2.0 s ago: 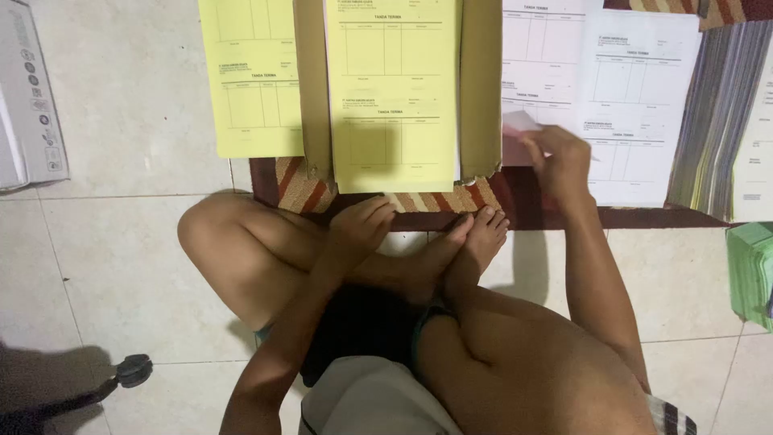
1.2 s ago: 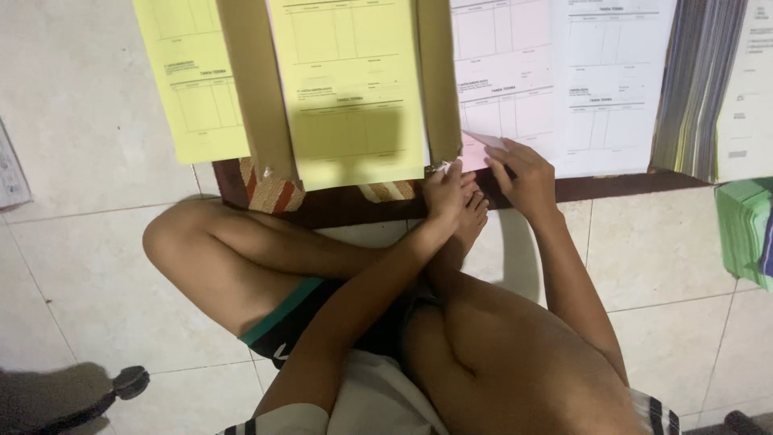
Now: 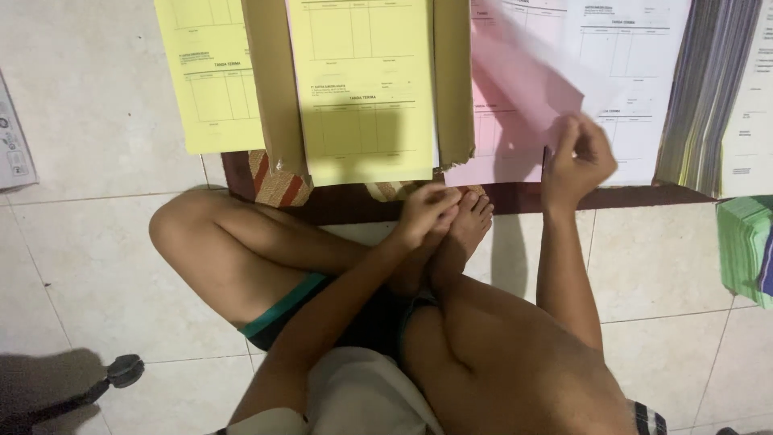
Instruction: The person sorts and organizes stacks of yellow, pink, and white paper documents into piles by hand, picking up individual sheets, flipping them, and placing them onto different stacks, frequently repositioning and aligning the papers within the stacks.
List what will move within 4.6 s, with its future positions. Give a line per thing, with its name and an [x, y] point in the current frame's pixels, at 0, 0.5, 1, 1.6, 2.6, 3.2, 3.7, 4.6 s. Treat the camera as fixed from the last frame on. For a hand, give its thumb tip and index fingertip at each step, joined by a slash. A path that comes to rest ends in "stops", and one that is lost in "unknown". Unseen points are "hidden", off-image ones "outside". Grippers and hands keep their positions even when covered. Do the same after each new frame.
white form sheet: [550, 48] [402, 77] [368, 132] [366, 64] [408, 80] hidden hidden hidden
pink form sheet: [525, 79] [336, 151] hidden hidden hidden hidden hidden hidden
yellow form sheet: [211, 58] [211, 58] [211, 58] [219, 61] [288, 88] [366, 103] [367, 96] [367, 96]
white form sheet: [628, 85] [628, 85] [628, 85] [628, 85] [617, 93] [616, 96] [585, 87] [586, 81]
pink form sheet: [495, 139] [495, 139] [495, 139] [495, 139] [495, 139] [495, 139] [495, 139] [523, 94]
left hand: [463, 197]/[451, 189] [260, 162]/[256, 164] [285, 158]/[271, 124] [262, 149]/[263, 138] [352, 161]/[349, 165] [370, 196]/[384, 174] [436, 216]/[432, 203] [366, 220]/[360, 202]
right hand: [573, 118]/[571, 113] [364, 164]/[360, 162] [377, 225]/[331, 212] [368, 182]/[368, 175] [586, 179]/[585, 174] [583, 174]/[600, 161] [565, 156]/[563, 165] [553, 130]/[539, 133]

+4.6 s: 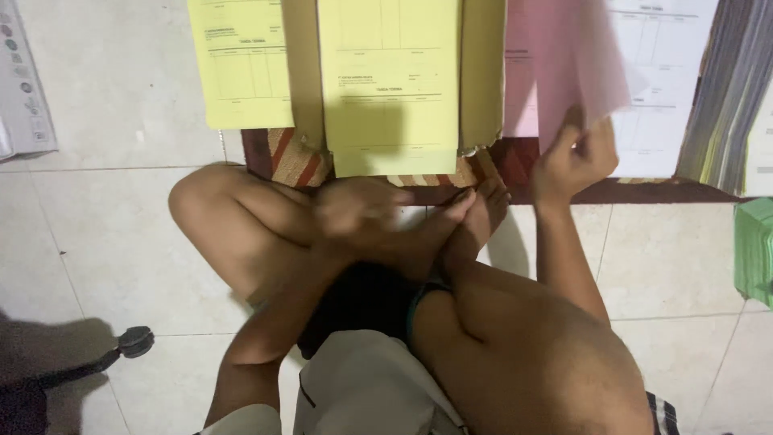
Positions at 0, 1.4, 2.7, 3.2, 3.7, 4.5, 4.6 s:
white form sheet: [618, 66] [423, 57] hidden hidden hidden hidden hidden
yellow form sheet: [242, 42] [338, 32] [389, 83] stops
white form sheet: [662, 85] [662, 85] [644, 83] [654, 78] [571, 51] [559, 44] [574, 31]
left hand: [383, 203]/[378, 184] [366, 108]/[360, 103] [423, 200]/[424, 187] [418, 203]/[426, 194] [417, 209]/[423, 194] [420, 212]/[425, 200] [412, 210]/[417, 198]
right hand: [579, 118]/[564, 121] [382, 164]/[378, 156] [592, 167]/[596, 148] [645, 109]/[628, 110] [490, 138]/[492, 109] [502, 118]/[503, 112] [538, 85]/[535, 99]

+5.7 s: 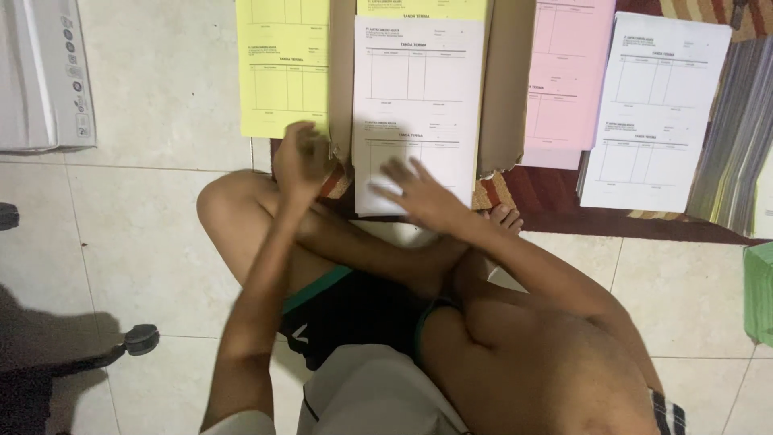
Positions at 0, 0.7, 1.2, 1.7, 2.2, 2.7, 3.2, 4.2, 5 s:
white form sheet: [418, 117] [425, 77] [425, 77] [425, 77] [425, 77] hidden hidden hidden hidden
yellow form sheet: [283, 51] [285, 52] [286, 54] [294, 55] [394, 95] [413, 108] [415, 116] stops
white form sheet: [655, 114] [655, 114] [655, 114] [655, 114] [655, 114] [655, 114] [660, 122] [662, 121] [643, 135]
left hand: [321, 136]/[314, 125] [310, 139]/[309, 135] [311, 138]/[306, 134] [282, 94]/[272, 79] [421, 162]/[439, 151] [421, 190]/[428, 186] [426, 192]/[433, 192] [429, 207]/[437, 199] [522, 231]/[521, 222]
right hand: [406, 216]/[369, 184] [477, 211]/[484, 208] [615, 204]/[622, 183] [620, 207]/[627, 215] [592, 197]/[610, 192] [585, 197]/[602, 198] [584, 193]/[599, 196] [627, 191]/[635, 184] [573, 212]/[571, 210]

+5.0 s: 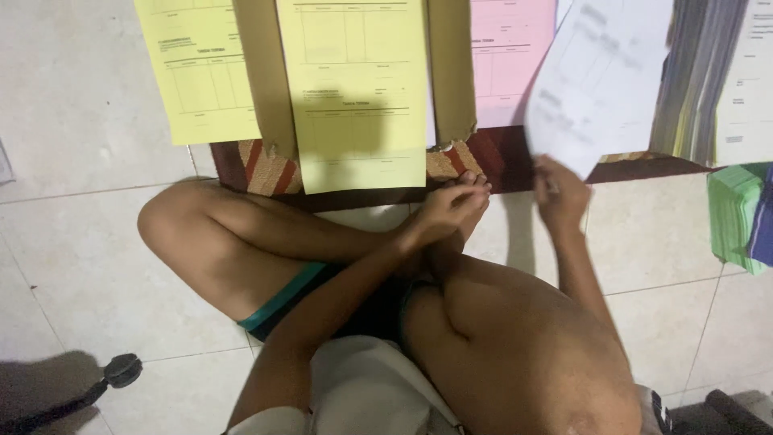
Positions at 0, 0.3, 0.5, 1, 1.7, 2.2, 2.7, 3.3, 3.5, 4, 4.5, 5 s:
white form sheet: [598, 79] [580, 110] [579, 109] [580, 111] [699, 93] [652, 106] [622, 72] [621, 65] stops
pink form sheet: [507, 39] [507, 39] [507, 39] [507, 39] [507, 39] [507, 39] [507, 39] [507, 39] [512, 39] [524, 39] [300, 111] hidden
white form sheet: hidden hidden hidden [518, 207] [575, 71] [547, 65] [514, 58] [526, 32] [519, 39] [549, 8] [412, 64] [359, 61]
left hand: [489, 197]/[488, 187] [511, 162]/[510, 168] [512, 168]/[512, 173] [515, 172]/[514, 173] [490, 172]/[494, 161] [539, 155]/[523, 156] [477, 128]/[479, 140] [465, 133]/[469, 130] [476, 133]/[480, 134] [487, 207]/[489, 191] [210, 137]/[218, 147] [281, 144]/[250, 95]
right hand: [538, 167]/[537, 166] [513, 179]/[511, 182] [510, 174]/[519, 175] [509, 188]/[520, 178] [625, 158]/[635, 160] [565, 153]/[559, 156] [526, 160]/[541, 124] [531, 109]/[529, 99] [494, 132]/[490, 122] [563, 80]/[556, 70] [367, 167]/[351, 154] [376, 195]/[334, 161]

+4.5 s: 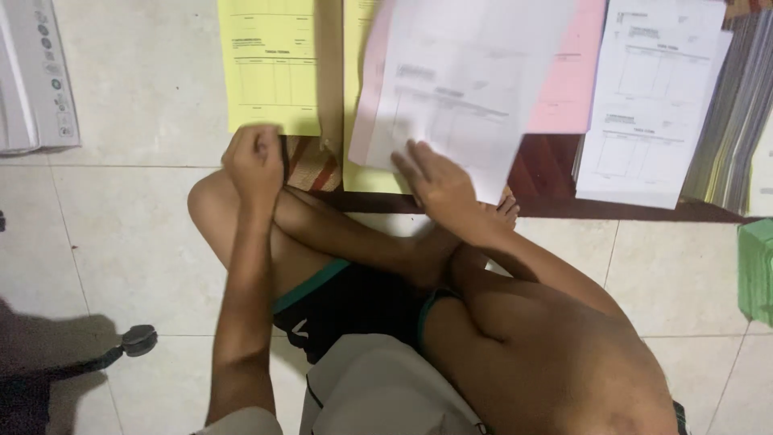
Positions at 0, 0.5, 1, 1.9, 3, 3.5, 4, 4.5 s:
white form sheet: [650, 103] [650, 103] [650, 103] [654, 112] [573, 60] [672, 71] [679, 77] [667, 81]
white form sheet: [465, 79] [412, 74] [414, 59] [417, 68] hidden hidden hidden hidden
yellow form sheet: [271, 48] [271, 48] [270, 47] [268, 45] [406, 90] stops
pink form sheet: [565, 66] [565, 66] [565, 66] [565, 66] [565, 66] [565, 66] [565, 66] [738, 24]
left hand: [271, 125]/[276, 135] [327, 142]/[308, 94] [298, 136]/[305, 124] [268, 102]/[253, 128] [496, 223]/[508, 200] [557, 141]/[540, 91] [524, 113]/[530, 105] [510, 121]/[521, 148]
right hand: [407, 169]/[395, 155] [408, 201]/[375, 162] [408, 172]/[420, 166] [635, 201]/[626, 182] [510, 105]/[532, 71] [675, 116]/[675, 107] [681, 119]/[678, 110] [671, 122]/[665, 111]

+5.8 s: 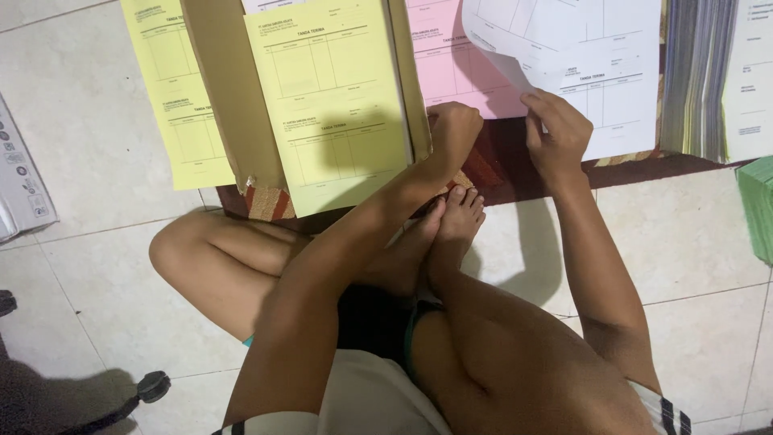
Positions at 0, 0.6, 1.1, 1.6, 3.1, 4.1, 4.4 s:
white form sheet: [525, 30] [513, 43] [517, 43] [505, 44] [331, 119] [336, 85] [336, 85]
pink form sheet: [449, 48] [434, 49] [434, 49] [426, 58] hidden hidden hidden
yellow form sheet: [172, 94] [172, 94] [172, 94] [172, 94] [195, 104] [242, 105] [298, 100]
left hand: [451, 118]/[448, 126] [455, 120]/[452, 126] [462, 116]/[461, 120] [487, 123]/[486, 114] [242, 176]/[247, 175] [288, 192]/[293, 163] [350, 177]/[361, 160]
right hand: [532, 100]/[520, 99] [511, 111]/[501, 112] [522, 108]/[507, 107] [485, 119]/[489, 109] [366, 211]/[323, 182] [535, 116]/[538, 116] [536, 156]/[554, 139]

